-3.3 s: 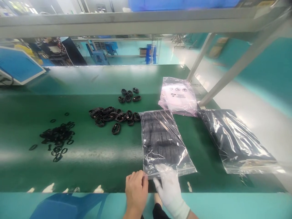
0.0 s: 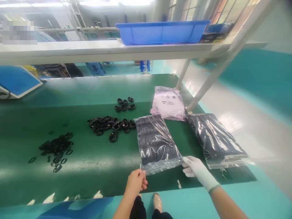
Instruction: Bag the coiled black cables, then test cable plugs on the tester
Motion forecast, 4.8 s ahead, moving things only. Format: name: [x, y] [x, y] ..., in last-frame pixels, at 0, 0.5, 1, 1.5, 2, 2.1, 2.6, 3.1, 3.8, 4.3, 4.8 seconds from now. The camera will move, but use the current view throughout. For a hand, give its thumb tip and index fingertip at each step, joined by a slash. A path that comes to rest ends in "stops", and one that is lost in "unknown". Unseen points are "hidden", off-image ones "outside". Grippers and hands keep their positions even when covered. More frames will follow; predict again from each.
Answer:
left hand: [147, 169]/[146, 178] [144, 168]/[141, 177] [145, 171]/[141, 181] [145, 172]/[142, 181] [145, 171]/[143, 181] [146, 172]/[144, 182] [148, 175]/[143, 185] [155, 155]/[151, 161] [195, 159]/[191, 157] stops
right hand: [183, 156]/[184, 159] [180, 157]/[184, 162] [164, 166]/[163, 153] [163, 168]/[163, 153] [186, 159]/[184, 154] [187, 161]/[186, 162] [184, 158]/[190, 162] [188, 157]/[189, 158] [191, 160]/[190, 160] [189, 158]/[189, 159] [188, 160]/[187, 161]

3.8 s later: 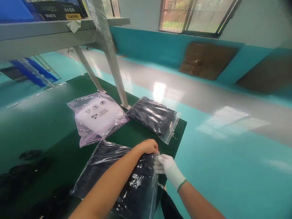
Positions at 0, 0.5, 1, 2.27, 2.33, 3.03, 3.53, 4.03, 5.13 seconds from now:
clear zip bag full of black cables: [122, 179] [122, 181] [124, 180] [125, 176] [124, 177] [125, 175] [125, 173] [123, 178] [124, 173]
right hand: [157, 157]/[157, 159] [156, 156]/[156, 158] [156, 160]/[156, 161] [153, 169]/[157, 171] [153, 171]/[156, 174] [146, 213]/outside outside [159, 157]/[159, 158] outside

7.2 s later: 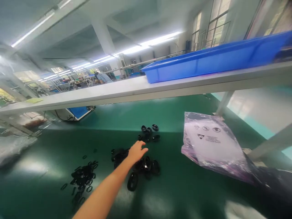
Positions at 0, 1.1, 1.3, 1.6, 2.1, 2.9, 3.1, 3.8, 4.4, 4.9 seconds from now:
small bunch of coiled black cables: [149, 133] [151, 144] [149, 148] [147, 148] stops
coiled black cable: hidden hidden hidden hidden [120, 184] outside [99, 218] [106, 218] outside hidden
coiled black cable: hidden hidden hidden hidden hidden hidden hidden hidden [124, 169] [118, 182]
left hand: [146, 149]/[145, 145] [146, 142]/[147, 140] [145, 145]/[147, 141] [124, 145]/[127, 143] [120, 185]/[118, 189] [102, 215]/[111, 211] [100, 211]/[107, 205] [106, 205]/[113, 200] [124, 174]/[126, 173] [139, 170]/[141, 169]
right hand: [207, 181]/[206, 184] [155, 147]/[156, 139] [153, 153]/[156, 145] [153, 153]/[156, 144] [132, 203]/[138, 188] outside outside/[96, 216] [103, 207]/[108, 205] outside [194, 214]/[196, 196]

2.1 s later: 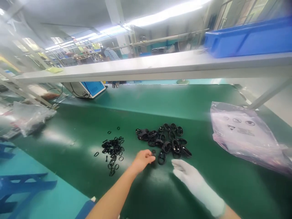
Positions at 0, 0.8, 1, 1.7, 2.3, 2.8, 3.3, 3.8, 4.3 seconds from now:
coiled black cable: [153, 156] [158, 183] [152, 179] [150, 178] [206, 191] hidden hidden hidden hidden
coiled black cable: hidden hidden hidden hidden [154, 144] [149, 154] stops
left hand: [154, 156]/[153, 159] [152, 177]/[160, 174] [148, 173]/[155, 170] [148, 170]/[152, 166] [155, 148]/[156, 148] [172, 146]/[173, 146] [194, 130]/[192, 129] [243, 151]/[244, 148] [237, 139]/[239, 138]
right hand: [174, 171]/[172, 161] [157, 199]/[153, 185] [147, 193]/[148, 176] [149, 171]/[148, 170] [211, 192]/[207, 189] [222, 185]/[223, 173] [221, 180]/[221, 170] [271, 175]/[262, 169] [264, 169]/[256, 159]

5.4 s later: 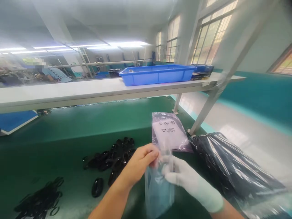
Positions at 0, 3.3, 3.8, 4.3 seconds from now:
empty clear zip bag: [160, 179] [173, 194] [174, 194] [179, 206]
left hand: [158, 152]/[160, 162] [171, 181]/[167, 173] [189, 188]/[190, 177] [169, 179]/[170, 169]
right hand: [170, 177]/[165, 161] [199, 201]/[197, 204] [193, 194]/[185, 189] unknown

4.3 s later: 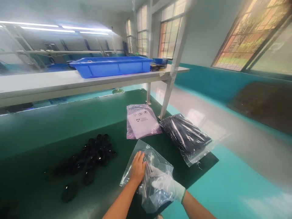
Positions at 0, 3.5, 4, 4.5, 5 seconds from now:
empty clear zip bag: [150, 176] [157, 164] stops
coiled black cable: [69, 192] [69, 192] [69, 192] [69, 192] [82, 201]
coiled black cable: [89, 176] [84, 183] [81, 207] [80, 218] [95, 201]
left hand: [141, 160]/[142, 152] [87, 189]/[87, 187] [83, 211]/[91, 199] [76, 217]/[89, 200] [80, 214]/[79, 215]

